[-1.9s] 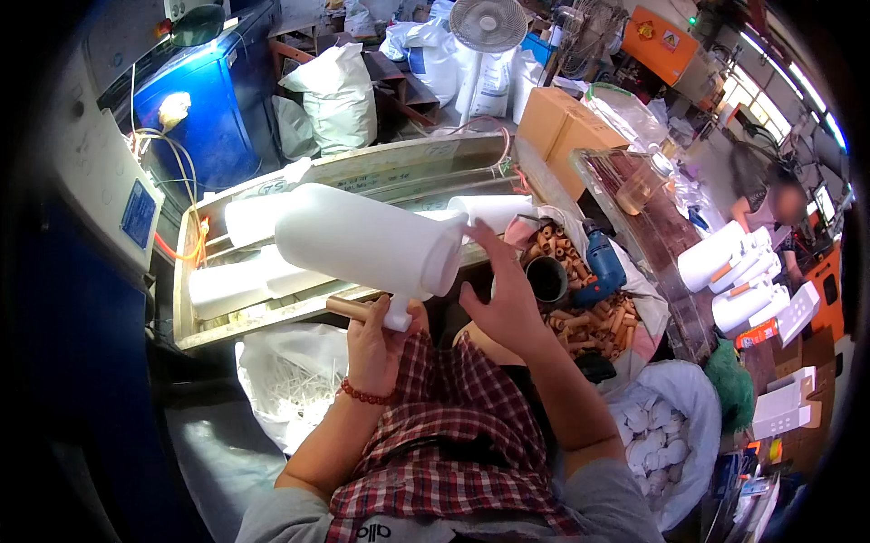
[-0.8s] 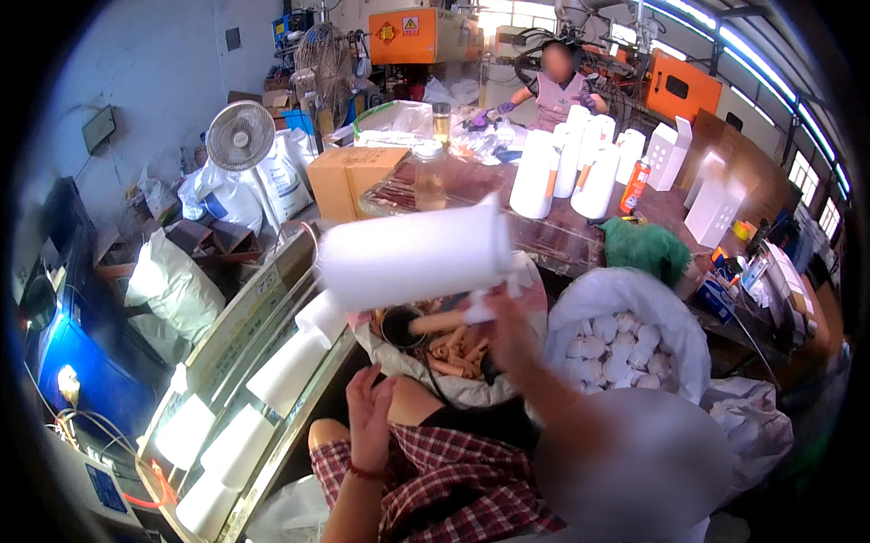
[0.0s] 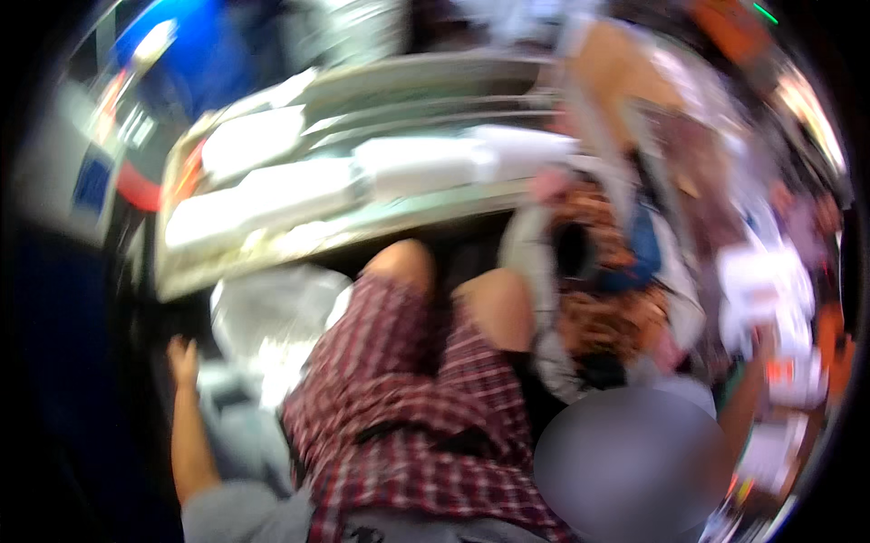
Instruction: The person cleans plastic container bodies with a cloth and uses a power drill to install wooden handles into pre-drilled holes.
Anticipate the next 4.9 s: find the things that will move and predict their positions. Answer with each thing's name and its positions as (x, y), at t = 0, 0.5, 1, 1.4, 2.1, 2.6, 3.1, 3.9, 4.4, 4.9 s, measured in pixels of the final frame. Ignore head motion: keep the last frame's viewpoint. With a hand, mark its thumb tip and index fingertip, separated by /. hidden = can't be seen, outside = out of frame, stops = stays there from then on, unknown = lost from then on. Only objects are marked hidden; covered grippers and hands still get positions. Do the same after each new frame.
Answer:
white plastic container body: hidden (219, 387) (206, 373) (210, 402) (284, 353) (282, 353) (288, 350) (289, 328) (334, 196) (412, 91)
left hand: (193, 342)/(182, 335) (249, 387)/(243, 371) (222, 361)/(216, 355) (190, 432)/(192, 436) (247, 330)/(276, 327) (260, 322)/(288, 319) (224, 335)/(264, 326) (191, 343)/(249, 323) (245, 200)/(266, 204) (367, 84)/(372, 88)
right hand: (768, 327)/(769, 324) (700, 310)/(704, 303) (637, 284)/(638, 263) (444, 304)/(431, 280) (312, 393)/(290, 361) (290, 389)/(267, 360) (323, 388)/(306, 341) (385, 349)/(407, 295) (420, 254)/(456, 211) (411, 260)/(429, 228)

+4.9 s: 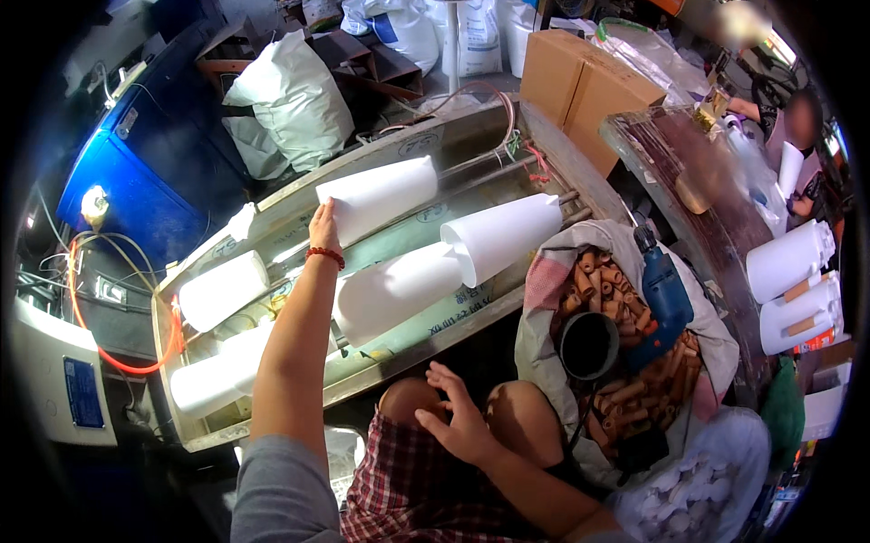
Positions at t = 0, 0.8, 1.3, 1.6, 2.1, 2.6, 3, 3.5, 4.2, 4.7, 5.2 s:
white plastic container body: (223, 291) (178, 332) (185, 346) (159, 330) (184, 332) (198, 468) (187, 433) (224, 453) (292, 513) outside (420, 501)
yellow and black cloth: (640, 452) (640, 452) (640, 452) (652, 437) (669, 413) (204, 409) (207, 418) (244, 398) (361, 502) outside (657, 435)
left hand: (329, 198)/(336, 198) (205, 329)/(198, 325) (189, 367)/(174, 323) (175, 331)/(158, 308) (178, 333)/(180, 319) (242, 418)/(246, 391) (223, 439)/(229, 410) (242, 450)/(256, 423) (264, 470)/(290, 446) (328, 486)/(350, 476) (332, 487)/(317, 465)
right hand: (421, 414)/(432, 372) (408, 428)/(406, 405) (511, 429)/(507, 415) (619, 426)/(627, 406) (682, 408)/(679, 392) (250, 416)/(218, 390) (237, 412)/(205, 394) (268, 417)/(263, 388) (358, 412)/(344, 389) (485, 521)/(461, 531) (660, 433)/(668, 406)

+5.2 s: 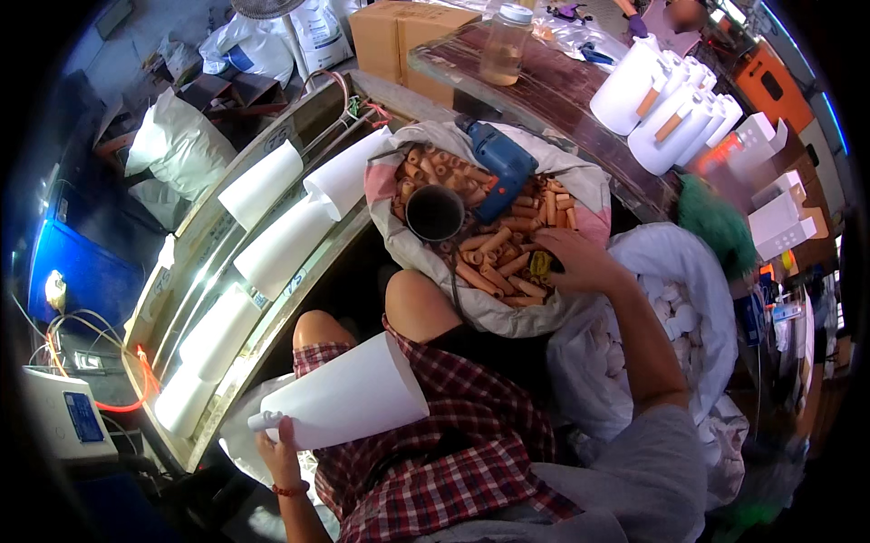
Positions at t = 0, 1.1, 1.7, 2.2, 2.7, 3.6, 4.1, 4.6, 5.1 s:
white plastic container body: (347, 396) (350, 401) (354, 404) (352, 417) (353, 419) (372, 407) (367, 392) (241, 274) (250, 295)
yellow and black cloth: (542, 265) (542, 236) stops
wooden handle: hidden (320, 365) (318, 368) (316, 381) (312, 386) (305, 381) (301, 378) (243, 341) (273, 359)
left hand: (284, 419)/(271, 409) (299, 393)/(287, 388) (303, 393)/(287, 387) (309, 398)/(289, 389) (310, 405)/(291, 393) (309, 403)/(287, 381) (313, 382)/(303, 368) (226, 326)/(235, 323) (262, 341)/(274, 339)
right hand: (552, 267)/(544, 238) (343, 372)/(324, 348) (335, 374)/(323, 359) (325, 388)/(310, 373) (326, 392)/(307, 376) (307, 410)/(316, 393) (618, 337)/(628, 327) (636, 331)/(651, 331) (346, 322)/(345, 282)

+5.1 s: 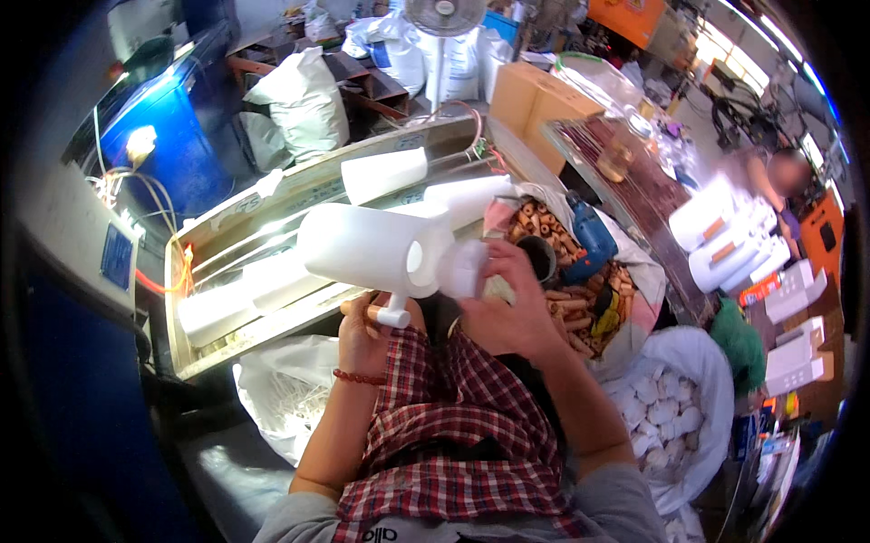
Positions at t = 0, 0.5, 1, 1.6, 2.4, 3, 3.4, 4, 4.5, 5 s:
white plastic container body: (374, 250) (347, 253) (348, 254) (332, 259) (340, 265) (331, 263) (335, 263) stops
wooden handle: (364, 312) (348, 318) (348, 319) (333, 323) (333, 326) (328, 322) (331, 328) (334, 331) stops
white plastic lid: (462, 269) (418, 265) (427, 264) (406, 270) (399, 280) (400, 268) (411, 278) (420, 290) (404, 293) (416, 295)
left hand: (364, 293)/(374, 296) (348, 303)/(351, 294) (345, 305)/(354, 297) (332, 307)/(340, 299) (334, 309)/(338, 305) (328, 308)/(332, 305) (334, 312)/(333, 310) (337, 316)/(332, 315) (334, 320)/(334, 319) (332, 318)/(330, 325)
right hand: (468, 302)/(486, 270) (414, 294)/(432, 249) (441, 261)/(457, 228) (418, 304)/(424, 299) (408, 321)/(394, 277) (407, 310)/(424, 256) (404, 316)/(419, 283) (429, 287)/(423, 289) (412, 316)/(415, 268) (424, 311)/(438, 281)

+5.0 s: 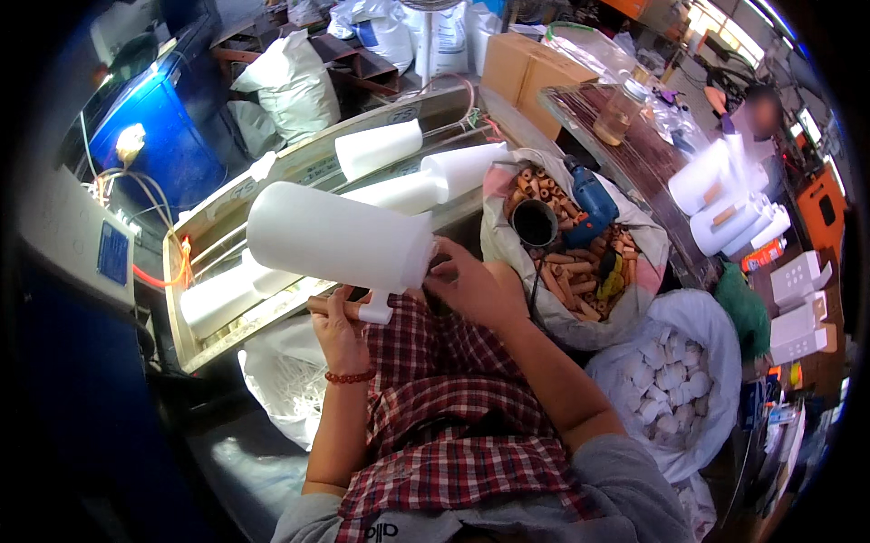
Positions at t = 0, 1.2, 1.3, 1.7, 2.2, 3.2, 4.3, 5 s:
white plastic container body: (339, 239) (431, 356) (431, 356) (431, 356) (431, 356) (431, 356) (368, 366) (389, 364)
wooden handle: (334, 308) (404, 317) (404, 317) (404, 317) (404, 317) (404, 317) (344, 317) (374, 313)
blue power drill: (591, 204) (591, 202) (591, 202) (590, 200) (608, 235) (520, 296) (521, 299) (521, 304)
small dark screw: hidden hidden hidden hidden hidden (394, 272) (371, 310) hidden
left hand: (336, 289)/(334, 297) (477, 262)/(476, 250) (507, 230)/(507, 221) (521, 224)/(520, 221) (446, 210)/(447, 212) (376, 269)/(377, 270) (341, 313)/(337, 325) (371, 308)/(371, 305)
right hand: (429, 275)/(442, 245) (594, 222)/(583, 226) (593, 216)/(580, 220) (596, 208)/(581, 211) (620, 262)/(610, 261) (555, 316)/(538, 321) stops

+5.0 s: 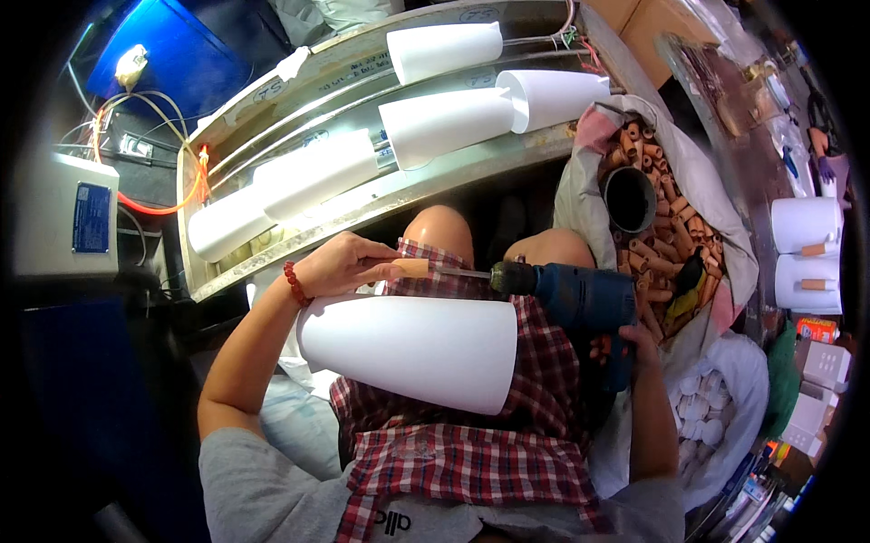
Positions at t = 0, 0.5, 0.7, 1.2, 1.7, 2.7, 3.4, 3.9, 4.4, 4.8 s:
white plastic container body: (408, 350) (419, 352) (424, 354) (452, 381) (486, 425) (621, 343) (803, 287) (826, 303) stops
wooden handle: (404, 267) (407, 274) (403, 277) (395, 302) (404, 347) hidden hidden hidden hidden hidden
blue power drill: (585, 299) (576, 296) (576, 297) (613, 310) (709, 192) (695, 195) stops
left hand: (398, 274)/(400, 263) (409, 284)/(404, 267) (407, 290)/(400, 272) (402, 331)/(401, 301) (448, 390)/(409, 365) (247, 258)/(256, 225) (256, 243)/(257, 248) (235, 335)/(227, 340) (293, 382)/(275, 379) (318, 358)/(313, 346)
right hand: (623, 330)/(602, 316) (614, 328)/(596, 310) (616, 333)/(604, 301) (654, 355)/(636, 329) (712, 212)/(696, 203) (587, 265)/(581, 239) (808, 297)/(793, 304) (768, 249)/(779, 251) (713, 245)/(715, 220) (702, 269)/(702, 244)

